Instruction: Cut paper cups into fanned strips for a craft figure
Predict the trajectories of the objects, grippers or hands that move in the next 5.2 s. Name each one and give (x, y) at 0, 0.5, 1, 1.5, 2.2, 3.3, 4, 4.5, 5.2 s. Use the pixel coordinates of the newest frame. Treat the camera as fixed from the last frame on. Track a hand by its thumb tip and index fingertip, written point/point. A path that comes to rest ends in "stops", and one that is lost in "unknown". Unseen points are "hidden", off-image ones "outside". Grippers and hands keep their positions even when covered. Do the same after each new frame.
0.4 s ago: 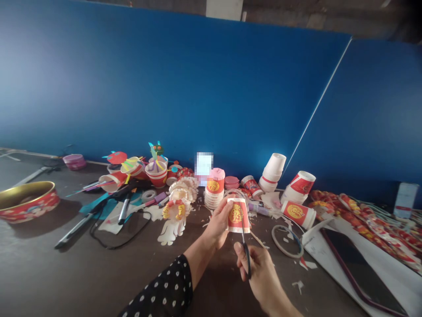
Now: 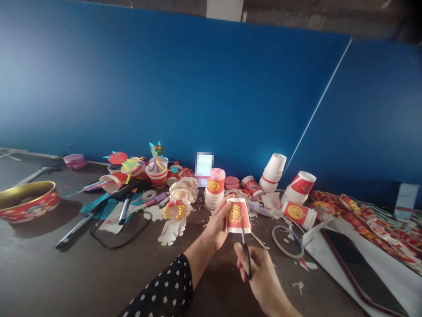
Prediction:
red and white paper cup with gold emblem: (238, 216) (231, 209) (228, 206) (227, 205) (230, 207) (231, 209) (232, 209) (232, 209) (236, 214)
black-handled scissors: (245, 247) (239, 250) (237, 251) (236, 252) (237, 251) (238, 251) (239, 250) stops
left hand: (232, 202)/(234, 194) (225, 195)/(228, 192) (221, 193)/(227, 191) (220, 192)/(227, 192) (224, 194)/(227, 191) (227, 196)/(229, 192) (227, 196)/(228, 192) (226, 196)/(227, 190) (232, 200)/(234, 195)
right hand: (234, 244)/(239, 270) (230, 249)/(235, 275) (227, 251)/(237, 277) (226, 251)/(237, 278) (227, 251)/(237, 278) (228, 250)/(239, 276) (230, 250)/(238, 277) stops

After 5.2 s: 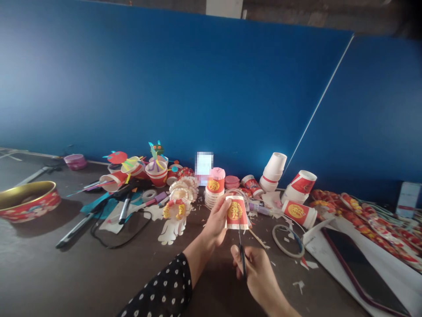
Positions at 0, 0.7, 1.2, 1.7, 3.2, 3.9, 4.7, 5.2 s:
left hand: (232, 199)/(234, 194) (233, 199)/(236, 195) (235, 202)/(237, 198) (234, 201)/(237, 197) (228, 198)/(245, 205) (228, 199)/(244, 206) (227, 199)/(238, 194) (227, 198)/(239, 195)

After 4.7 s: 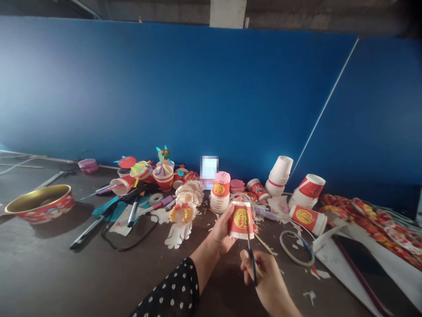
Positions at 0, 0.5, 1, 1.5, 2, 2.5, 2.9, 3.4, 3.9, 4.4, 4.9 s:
red and white paper cup with gold emblem: (241, 220) (241, 220) (235, 211) (237, 213) (238, 214) (237, 213) (238, 214) (240, 214) (240, 213) (238, 213) (237, 214)
black-handled scissors: (250, 251) (250, 251) (244, 259) (245, 259) (247, 259) (245, 258) (247, 259) (249, 259) (247, 257) stops
left hand: (233, 203)/(244, 198) (232, 202)/(245, 199) (227, 197)/(241, 199) (227, 199)/(234, 193) (229, 200)/(235, 194) (229, 200)/(236, 195) (229, 199)/(235, 195) stops
right hand: (239, 252)/(242, 272) (239, 252)/(241, 274) (233, 261)/(243, 287) (234, 260)/(244, 283) stops

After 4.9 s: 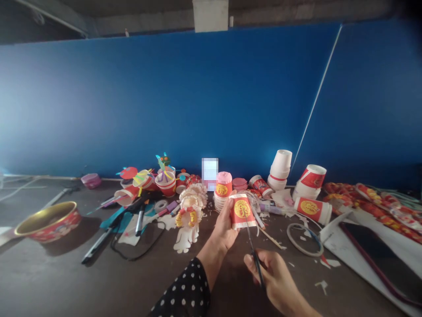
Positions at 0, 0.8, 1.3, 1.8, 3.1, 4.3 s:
black-handled scissors: (255, 254) (257, 253) (255, 254) (254, 255) (253, 251) (242, 253)

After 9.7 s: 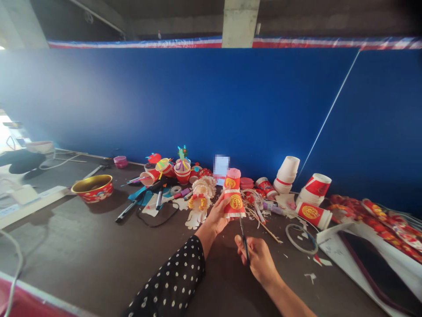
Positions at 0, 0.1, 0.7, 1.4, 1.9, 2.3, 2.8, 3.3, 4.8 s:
left hand: (230, 198)/(230, 189) (231, 198)/(230, 188) (231, 198)/(229, 188) (234, 200)/(231, 187) (237, 203)/(239, 193) (238, 202)/(240, 193) (239, 204)/(241, 193) (240, 204)/(241, 192) (231, 195)/(232, 187)

